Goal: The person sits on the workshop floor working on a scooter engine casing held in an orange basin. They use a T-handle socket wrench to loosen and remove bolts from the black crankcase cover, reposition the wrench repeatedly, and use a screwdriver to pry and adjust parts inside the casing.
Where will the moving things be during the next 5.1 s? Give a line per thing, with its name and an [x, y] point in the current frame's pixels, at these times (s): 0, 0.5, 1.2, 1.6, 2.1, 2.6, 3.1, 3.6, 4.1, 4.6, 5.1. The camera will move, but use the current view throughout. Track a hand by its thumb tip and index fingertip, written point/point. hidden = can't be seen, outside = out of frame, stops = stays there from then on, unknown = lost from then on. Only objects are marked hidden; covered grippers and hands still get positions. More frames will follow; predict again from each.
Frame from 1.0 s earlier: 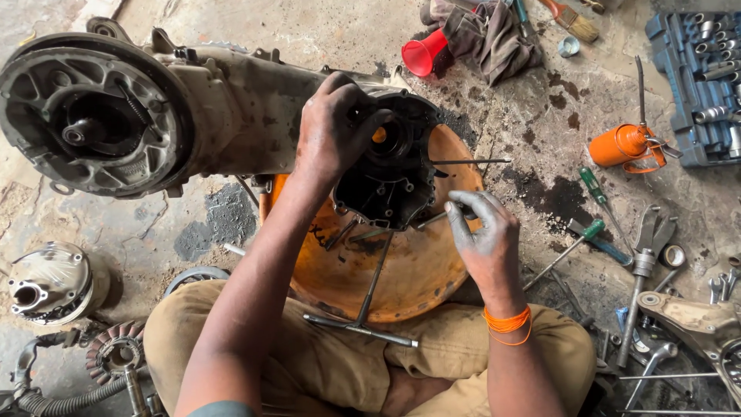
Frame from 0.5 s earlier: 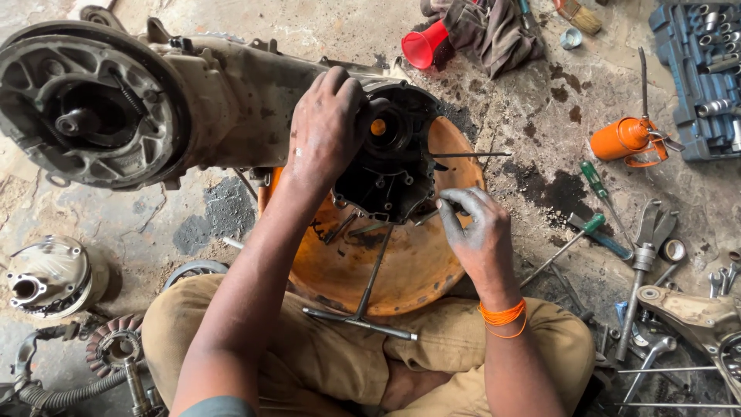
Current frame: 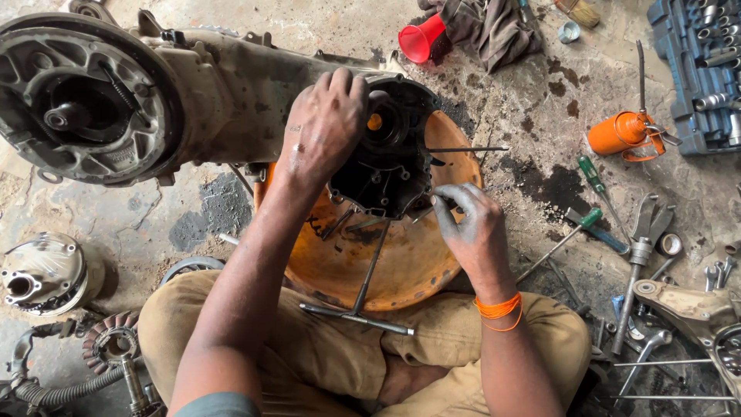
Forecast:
long steel bolt: [423, 213] [423, 215] [429, 205] [456, 179] [463, 195] [444, 190] [467, 130] [440, 75] [434, 81] [433, 79] [435, 98]
left hand: [364, 96]/[351, 87] [363, 102]/[350, 81] [411, 154]/[417, 141] [421, 177]/[426, 174] [369, 96]/[367, 85] [360, 100]/[351, 87] [364, 100]/[354, 90] [385, 115]/[378, 73] [387, 119]/[382, 75] [389, 116]/[384, 75] [389, 114]/[383, 71]
right hand: [436, 199]/[439, 193] [436, 200]/[439, 195] [459, 189]/[463, 179] [484, 185]/[486, 175] [495, 187]/[493, 182] [470, 193]/[469, 184] [497, 141]/[506, 127] [472, 81]/[478, 69] [462, 96]/[464, 78] [458, 73]/[476, 97] [457, 101]/[467, 83]

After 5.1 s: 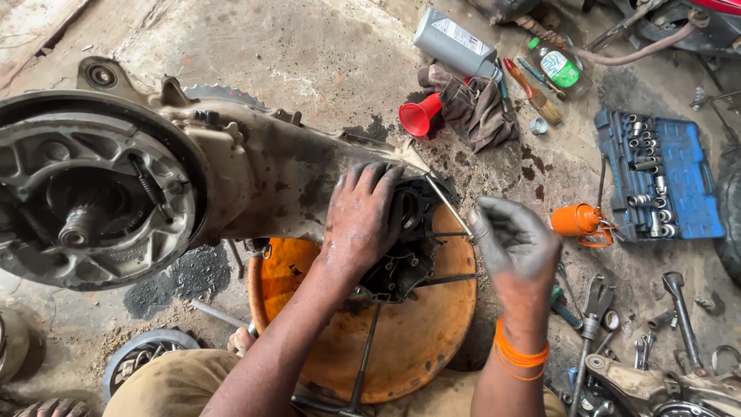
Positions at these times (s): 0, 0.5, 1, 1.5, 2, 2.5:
long steel bolt: [449, 205] [462, 194] [459, 197] [456, 199] [447, 176] [446, 175]
left hand: [396, 205]/[397, 164] [402, 203]/[399, 163] [443, 220]/[456, 203] [417, 200]/[423, 181] [398, 183]/[391, 177] [398, 182]/[394, 176]
right hand: [473, 215]/[482, 198] [494, 220]/[501, 209] [451, 250]/[458, 235] [466, 211]/[471, 200] [458, 183]/[463, 172] [455, 183]/[457, 173]

